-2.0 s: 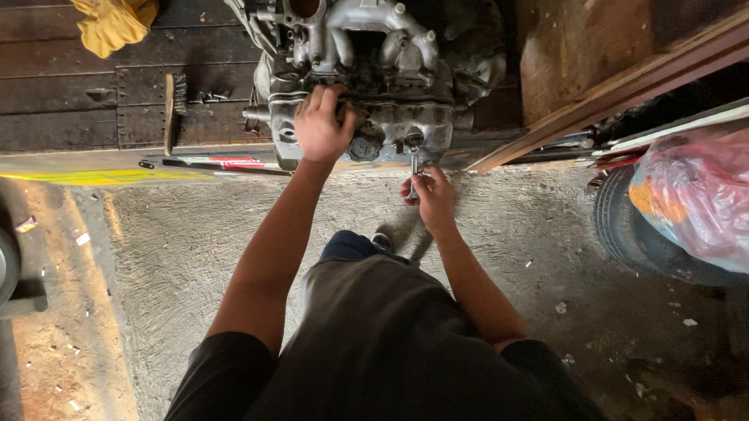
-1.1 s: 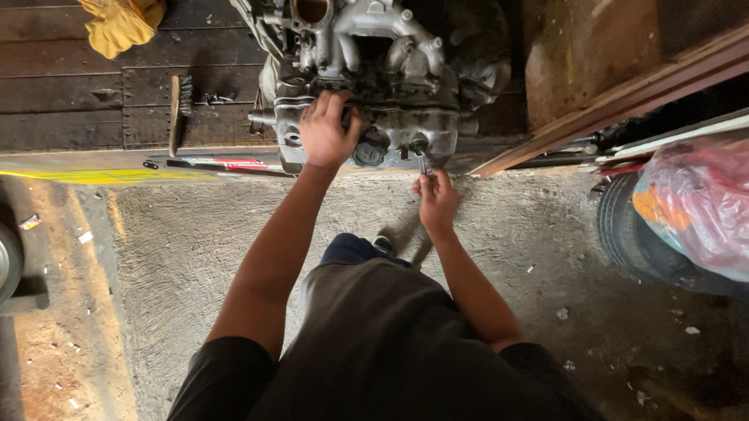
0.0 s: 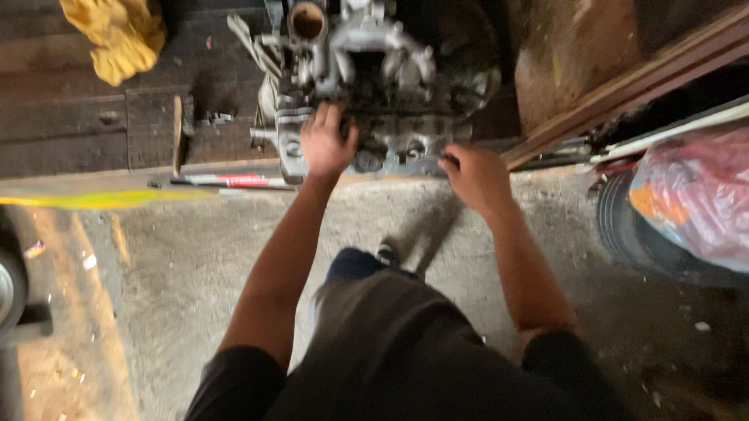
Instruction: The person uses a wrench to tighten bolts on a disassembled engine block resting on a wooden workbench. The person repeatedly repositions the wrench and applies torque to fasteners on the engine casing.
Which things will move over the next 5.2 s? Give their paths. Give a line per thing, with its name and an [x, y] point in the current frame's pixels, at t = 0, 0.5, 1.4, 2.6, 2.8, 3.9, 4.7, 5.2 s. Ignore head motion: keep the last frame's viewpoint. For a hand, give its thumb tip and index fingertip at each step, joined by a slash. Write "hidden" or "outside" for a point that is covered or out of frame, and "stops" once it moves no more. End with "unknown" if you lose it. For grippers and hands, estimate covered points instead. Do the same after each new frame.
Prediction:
silver metal wrench: [446, 158] [429, 189] [445, 174] [420, 186] [420, 186] [462, 156] [428, 181] [443, 154]
right hand: [442, 167]/[447, 166] [432, 195]/[429, 189] [440, 179]/[442, 175] [423, 195]/[419, 188] [420, 191]/[417, 183] [458, 160]/[460, 162] [427, 185]/[427, 180] [448, 165]/[449, 167]

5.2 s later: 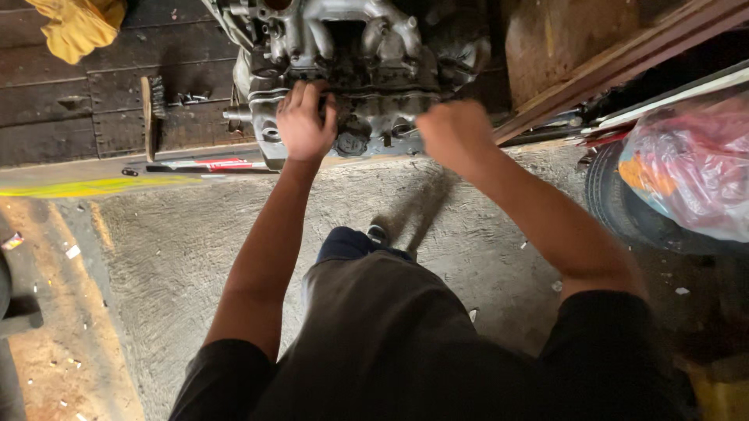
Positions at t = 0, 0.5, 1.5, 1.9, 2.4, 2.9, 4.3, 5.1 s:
silver metal wrench: [428, 124] [432, 138] [423, 137] [430, 121] [409, 160] [417, 149] [402, 164] [419, 137]
right hand: [435, 135]/[436, 138] [435, 139]/[430, 141] [424, 144]/[429, 141] [427, 128]/[432, 130] [409, 164]/[407, 161] [413, 152]/[414, 149] [402, 164]/[401, 157] [424, 140]/[427, 133]

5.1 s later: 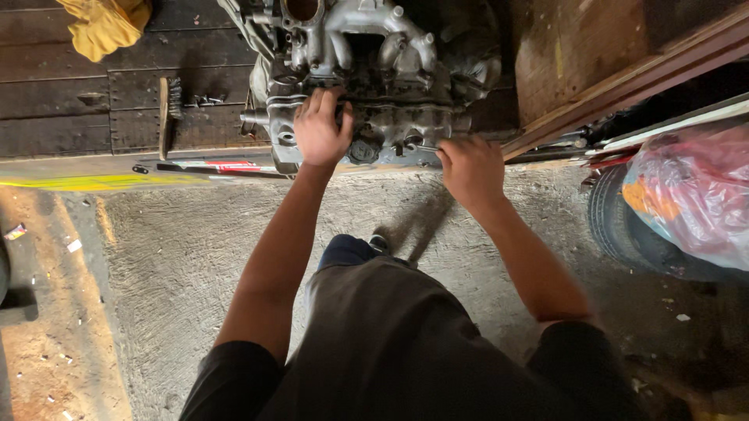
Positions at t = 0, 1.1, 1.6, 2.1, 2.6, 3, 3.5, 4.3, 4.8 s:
silver metal wrench: [435, 150] [420, 171] [447, 149] [422, 171] [405, 177] [415, 171] [437, 159] [411, 181] [410, 178]
right hand: [439, 153]/[443, 147] [417, 172]/[417, 172] [448, 154]/[454, 146] [423, 176]/[424, 178] [407, 174]/[403, 173] [413, 172]/[412, 172] [439, 164]/[445, 159] [412, 178]/[410, 177] [409, 178]/[406, 178]

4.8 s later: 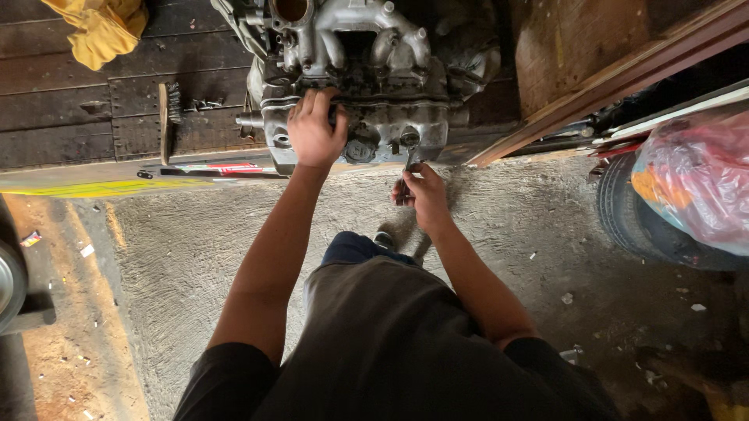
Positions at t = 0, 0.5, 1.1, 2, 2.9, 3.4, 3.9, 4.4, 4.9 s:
silver metal wrench: [407, 172] [399, 173] [410, 172] [428, 158] [418, 177] [419, 174] [413, 174] [418, 168] [422, 159]
gray metal engine block: [356, 75] [353, 72] [355, 75] [355, 77] [353, 78] [352, 80] [351, 79] [344, 79] [337, 80]
right hand: [406, 172]/[403, 173] [400, 173]/[399, 173] [407, 173]/[407, 169] [426, 162]/[430, 158] [419, 181]/[415, 174] [416, 178]/[417, 169] [414, 178]/[413, 171] [420, 176]/[419, 173] [429, 167]/[433, 161]

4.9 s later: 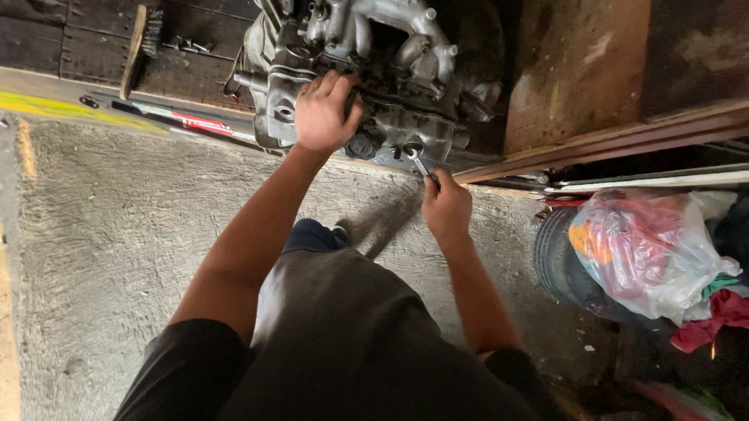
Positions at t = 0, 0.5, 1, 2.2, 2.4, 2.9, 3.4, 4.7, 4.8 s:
silver metal wrench: [424, 171] [445, 152] [414, 173] [440, 151] [446, 162] [409, 174] [425, 169] [410, 177] [409, 178]
gray metal engine block: [367, 72] [371, 68] [373, 67] [380, 68] stops
right hand: [428, 180]/[433, 175] [451, 163]/[447, 151] [413, 178]/[413, 177] [443, 159]/[440, 159] [443, 169]/[440, 163] [408, 176]/[408, 169] [420, 172]/[422, 166] [411, 180]/[410, 173] [411, 180]/[410, 174]

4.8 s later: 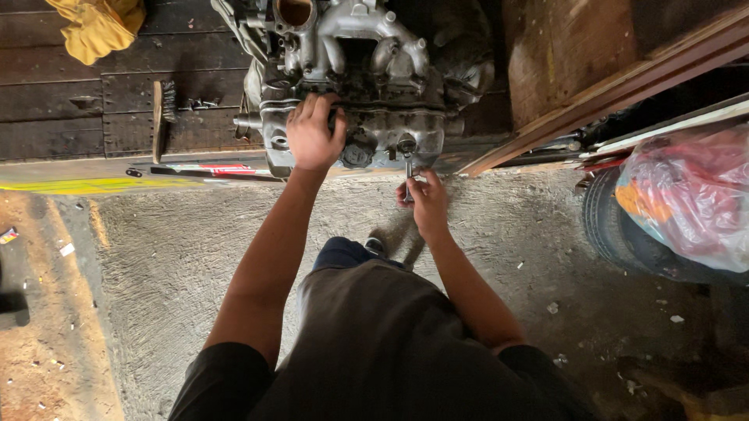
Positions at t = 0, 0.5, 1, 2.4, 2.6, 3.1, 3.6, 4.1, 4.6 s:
silver metal wrench: [408, 179] [409, 178] [423, 168] [413, 168] [418, 169] [434, 149] [428, 178] [406, 170] [413, 165]
gray metal engine block: [355, 80] [354, 79] [353, 79] [351, 78] [351, 79] [339, 74] [333, 73] [332, 85] [328, 89]
left hand: [339, 111]/[334, 100] [337, 110]/[333, 99] [338, 110]/[333, 98] [336, 110]/[330, 98] [338, 113]/[331, 100] [336, 111]/[328, 98] [335, 110]/[328, 96] [314, 126]/[314, 103] [312, 128]/[310, 108]
right hand: [411, 180]/[409, 175] [410, 179]/[408, 172] [416, 171]/[416, 170] [411, 174]/[411, 171] [414, 175]/[415, 170] [427, 156]/[431, 148] [424, 179]/[424, 176] [404, 178]/[406, 171] [411, 173]/[412, 166]

